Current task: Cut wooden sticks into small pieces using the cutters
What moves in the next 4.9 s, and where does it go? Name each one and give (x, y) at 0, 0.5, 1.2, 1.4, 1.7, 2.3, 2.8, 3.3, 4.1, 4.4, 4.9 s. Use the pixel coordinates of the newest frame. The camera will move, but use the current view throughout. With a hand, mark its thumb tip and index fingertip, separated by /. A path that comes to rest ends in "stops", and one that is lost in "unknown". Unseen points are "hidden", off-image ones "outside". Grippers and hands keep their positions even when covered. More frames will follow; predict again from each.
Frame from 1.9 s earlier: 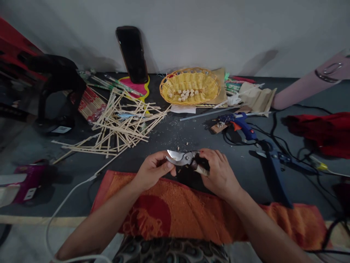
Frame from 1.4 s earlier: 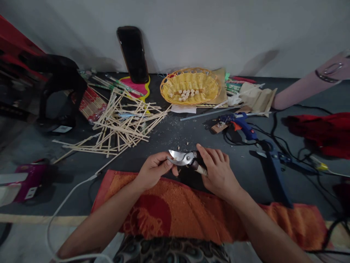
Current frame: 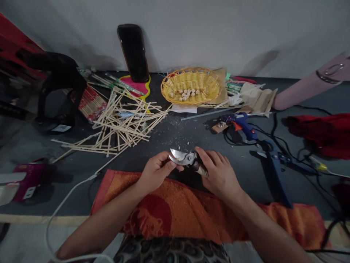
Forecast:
left hand: (176, 161)/(179, 163) (176, 163)/(177, 170) (173, 159)/(174, 164) (173, 158)/(174, 164) (175, 160)/(176, 165) (177, 164)/(178, 169) (178, 166)/(179, 172) (178, 163)/(179, 167) (177, 166)/(177, 173) (176, 164)/(177, 170) (178, 163)/(176, 165)
right hand: (203, 167)/(196, 149) (202, 167)/(196, 147) (201, 167)/(200, 156) (202, 167)/(200, 164) (202, 168)/(198, 159) (201, 170)/(196, 160) (199, 168)/(196, 150) (201, 169)/(198, 150) (201, 169)/(196, 151) (202, 169)/(197, 152) (201, 168)/(198, 148)

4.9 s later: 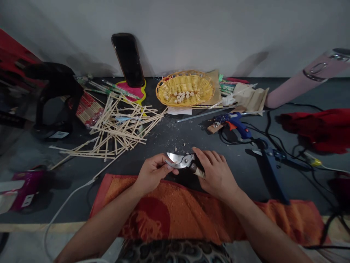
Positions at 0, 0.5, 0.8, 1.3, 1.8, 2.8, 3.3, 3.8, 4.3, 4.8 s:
pruning shears with red and white handles: (191, 161) (191, 163) (191, 163) (192, 168) (191, 164) (191, 167) (192, 170) (190, 169) (191, 165) (193, 162)
short wooden stick: (165, 163) (165, 164) (165, 164) (168, 174) (165, 167) (166, 170) (168, 177) (165, 174) (164, 167) (166, 164)
left hand: (174, 164)/(173, 167) (173, 166)/(173, 169) (173, 166)/(174, 169) (174, 177)/(175, 179) (172, 168)/(174, 171) (173, 177)/(173, 175) (171, 182)/(169, 181) (170, 180)/(172, 179) (173, 168)/(174, 172) (170, 163)/(169, 168)
right hand: (198, 168)/(194, 149) (199, 169)/(193, 152) (199, 168)/(192, 152) (199, 169)/(190, 153) (198, 170)/(192, 154) (199, 170)/(191, 152) (199, 172)/(189, 153) (197, 172)/(189, 155) (199, 169)/(192, 151) (201, 167)/(194, 148)

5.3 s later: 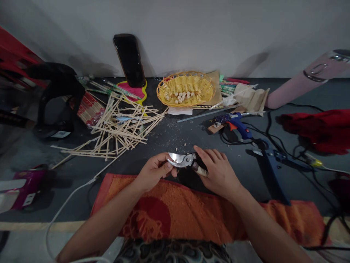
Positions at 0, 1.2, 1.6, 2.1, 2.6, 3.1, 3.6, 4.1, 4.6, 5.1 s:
pruning shears with red and white handles: (193, 161) (191, 161) (192, 168) (192, 161) (194, 161) (199, 155) (201, 149) (203, 149) (201, 151) (203, 152)
short wooden stick: (166, 163) (165, 163) (168, 173) (165, 162) (167, 163) (170, 158) (174, 156) (174, 163) (174, 166) (182, 172)
left hand: (173, 163)/(174, 167) (173, 163)/(173, 169) (174, 176)/(174, 176) (172, 163)/(172, 168) (175, 165)/(176, 168) (171, 159)/(172, 164) (172, 156)/(175, 159) (174, 162)/(175, 166) (175, 167)/(173, 172) (180, 175)/(182, 176)
right hand: (199, 167)/(195, 148) (198, 167)/(192, 150) (200, 172)/(190, 152) (198, 168)/(192, 153) (202, 168)/(194, 148) (204, 162)/(200, 144) (202, 158)/(205, 141) (201, 161)/(207, 144) (199, 163)/(205, 145) (193, 170)/(192, 174)

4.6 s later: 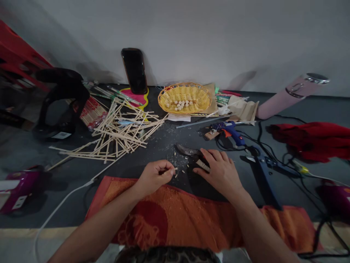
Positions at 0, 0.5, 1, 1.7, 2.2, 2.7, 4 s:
short wooden stick: (172, 169) (180, 176) (180, 181) (181, 176) (181, 173) (183, 176) (170, 165)
left hand: (173, 171)/(172, 176) (178, 178)/(180, 179) (177, 181)/(178, 184) (177, 176)/(180, 178) (178, 176)/(181, 177) (179, 178)/(180, 181) (169, 166)/(170, 166)
right hand: (197, 167)/(202, 150) (191, 174)/(190, 177) (184, 180)/(186, 190) (189, 175)/(183, 177) (189, 176)/(183, 168) (188, 180)/(183, 179) (192, 175)/(185, 170)

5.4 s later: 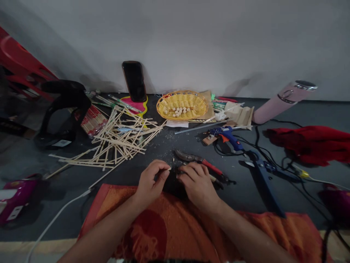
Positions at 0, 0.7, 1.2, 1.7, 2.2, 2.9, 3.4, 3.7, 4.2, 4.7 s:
short wooden stick: (168, 169) (180, 183) (179, 181) (181, 183) (180, 182) (181, 185) (175, 177) (179, 180) (162, 159) (166, 163)
left hand: (167, 171)/(170, 170) (176, 181)/(179, 185) (176, 182)/(180, 183) (176, 181)/(180, 184) (177, 181)/(179, 182) (177, 182)/(179, 185) (168, 179)/(176, 169) (173, 180)/(178, 177) (159, 161)/(162, 161) (168, 168)/(168, 165)
right hand: (183, 180)/(177, 178) (185, 184)/(181, 188) (187, 182)/(188, 189) (185, 184)/(183, 188) (185, 183)/(183, 185) (186, 183)/(184, 188) (188, 180)/(186, 181) (188, 182)/(185, 182) (184, 180)/(178, 172) (180, 180)/(177, 180)

